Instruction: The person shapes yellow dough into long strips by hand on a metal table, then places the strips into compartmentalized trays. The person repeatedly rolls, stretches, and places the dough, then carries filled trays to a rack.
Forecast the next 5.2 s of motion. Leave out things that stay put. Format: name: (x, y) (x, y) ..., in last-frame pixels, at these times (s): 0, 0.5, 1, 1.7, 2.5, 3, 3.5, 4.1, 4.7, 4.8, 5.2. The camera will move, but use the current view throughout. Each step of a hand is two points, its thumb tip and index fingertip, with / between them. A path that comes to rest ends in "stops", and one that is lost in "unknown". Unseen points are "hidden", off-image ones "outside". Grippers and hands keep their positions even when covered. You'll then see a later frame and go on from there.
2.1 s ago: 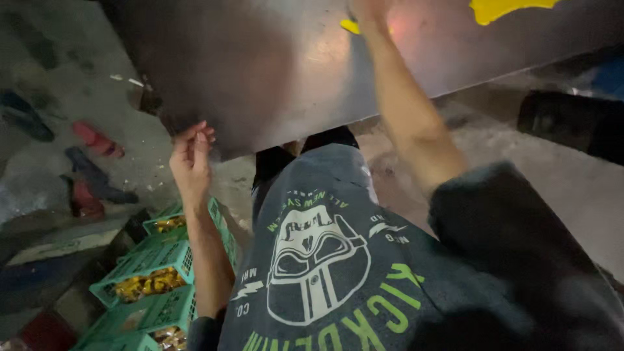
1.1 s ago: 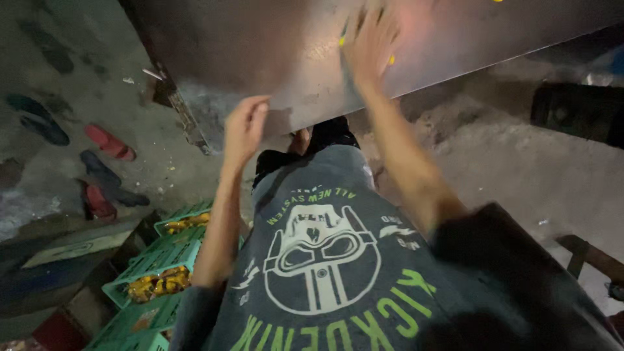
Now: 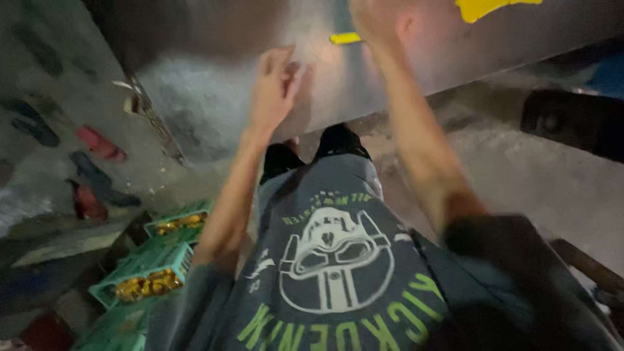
yellow dough strip: (351, 38) (369, 42) (356, 64) (360, 75) (359, 57) (353, 64) stops
yellow dough strip: hidden hidden hidden hidden hidden hidden hidden (478, 42) (472, 78) (472, 109) (379, 101)
left hand: (293, 79)/(292, 53) (215, 140)/(210, 123) (287, 101)/(293, 86) (331, 78)/(336, 61) (274, 124)/(271, 112) (332, 117)/(335, 94) (335, 45)/(339, 18) (259, 128)/(256, 119) (268, 136)/(265, 126) (285, 128)/(284, 118) (374, 109)/(371, 99)
right hand: (354, 8)/outside (341, 16)/outside (351, 65)/(373, 39) (365, 93)/(375, 71) (339, 19)/outside (378, 104)/(393, 82) (472, 58)/(486, 54) (488, 25)/(483, 24) (470, 81)/(470, 77) (470, 103)/(471, 98) (389, 105)/(389, 98)

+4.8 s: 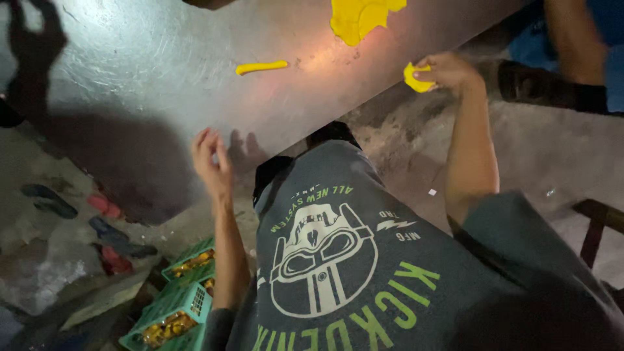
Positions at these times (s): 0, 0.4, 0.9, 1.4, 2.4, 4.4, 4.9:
yellow dough strip: (416, 79) (293, 98) (206, 144) (204, 151) (182, 122) hidden (228, 138)
left hand: (220, 141)/(218, 132) (297, 103)/(293, 93) (204, 128)/(206, 123) (197, 130)/(202, 133) (188, 115)/(179, 106) (183, 222)/(181, 220) (192, 221)/(190, 218)
right hand: (411, 73)/(413, 67) (306, 95)/(306, 88) (225, 117)/(222, 120) (208, 125)/(211, 132) (200, 106)/(190, 98) unknown

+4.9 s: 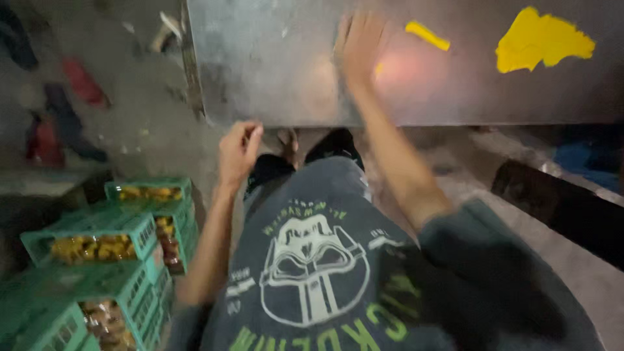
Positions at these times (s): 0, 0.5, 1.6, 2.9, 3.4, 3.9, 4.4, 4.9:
yellow dough strip: (428, 36) (405, 43) (403, 73) (286, 100) (290, 100) (307, 105) hidden hidden
yellow dough strip: (363, 62) (342, 89) (345, 86) (282, 112) (288, 108) (305, 113) hidden hidden
left hand: (259, 131)/(257, 127) (274, 128)/(270, 126) (324, 84)/(329, 74) (264, 101)/(264, 92) (263, 108)/(269, 99) (283, 114)/(291, 99) (264, 107)/(267, 89) (207, 144)/(208, 136)
right hand: (335, 35)/(360, 10) (391, 29)/(425, 10) (353, 93)/(361, 81) (306, 105)/(310, 97) (309, 117)/(311, 104) (320, 123)/(317, 104) unknown

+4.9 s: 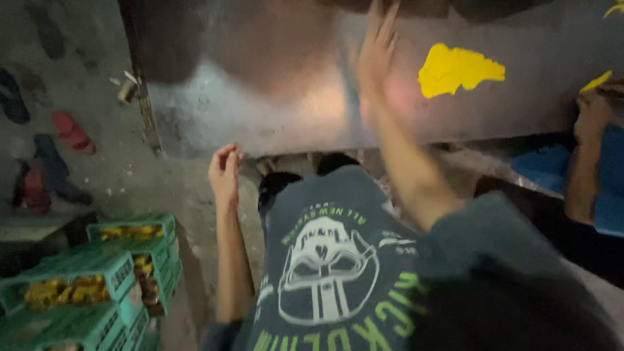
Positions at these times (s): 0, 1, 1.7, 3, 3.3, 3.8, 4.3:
yellow dough strip: hidden hidden (439, 98) (303, 117) (313, 97) (337, 60) (336, 79)
left hand: (230, 153)/(231, 146) (393, 83)/(397, 78) (332, 109)/(335, 107) (303, 115)/(300, 113) (309, 103)/(310, 103) (264, 96)/(277, 108) (298, 94)/(298, 93)
right hand: (347, 30)/outside (448, 101)/(456, 99) (438, 89)/(443, 86) (306, 102)/(308, 111) (323, 82)/(319, 100) (368, 53)/(361, 62) (334, 94)/(346, 75)

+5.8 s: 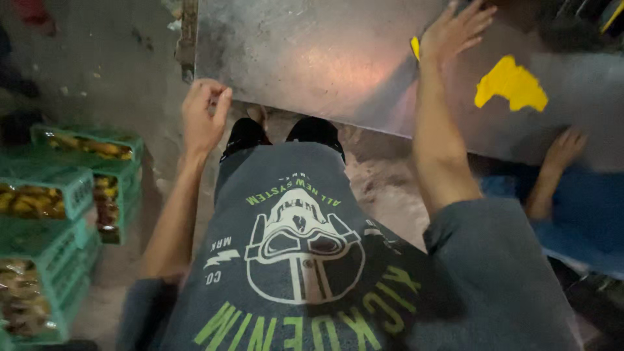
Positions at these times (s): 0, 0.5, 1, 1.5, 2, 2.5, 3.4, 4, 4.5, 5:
yellow dough strip: hidden hidden hidden (462, 95) (430, 109) (366, 104) (341, 44) (320, 78) (366, 40) (358, 50)
left hand: (228, 92)/(224, 91) (231, 92)/(225, 90) (303, 91)/(299, 85) (474, 81)/(471, 74) (455, 96)/(452, 84) (372, 107)/(376, 95) (338, 39)/(339, 45) (312, 33)/(319, 58) (318, 58)/(318, 59) (364, 36)/(373, 25)

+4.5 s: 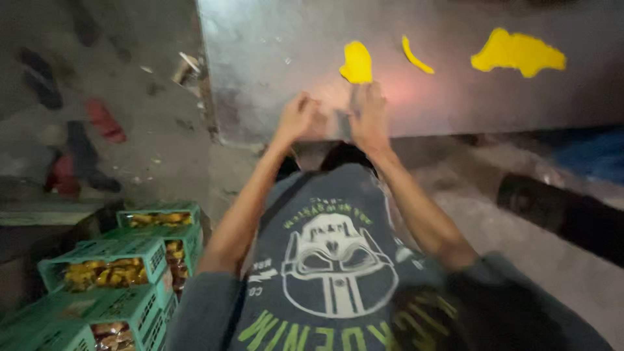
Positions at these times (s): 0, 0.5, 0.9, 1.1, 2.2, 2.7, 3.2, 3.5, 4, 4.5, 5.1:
yellow dough strip: (414, 58) (414, 58) (414, 58) (414, 58) (414, 58) (414, 58) (405, 78) (402, 78) (353, 96) (357, 95) (351, 98)
yellow dough strip: (357, 62) (352, 73) (355, 79) (353, 82) (362, 78) (355, 91) (348, 109) stops
left hand: (318, 91)/(319, 92) (353, 60)/(357, 48) (349, 80)/(346, 75) (332, 124)/(326, 121) (258, 144)/(257, 145) (309, 123)/(305, 122) (387, 77)/(399, 65) (380, 74)/(381, 68) (328, 106)/(330, 92) (338, 106)/(336, 98) (331, 106)/(331, 95)
right hand: (342, 104)/(359, 75) (355, 69)/(354, 59) (358, 86)/(361, 80) (358, 63)/(364, 61) (355, 53)/(373, 29) (342, 67)/(356, 42) (399, 94)/(412, 82) (403, 90)/(411, 83) (363, 111)/(366, 102) (368, 109)/(372, 104) (360, 113)/(368, 101)

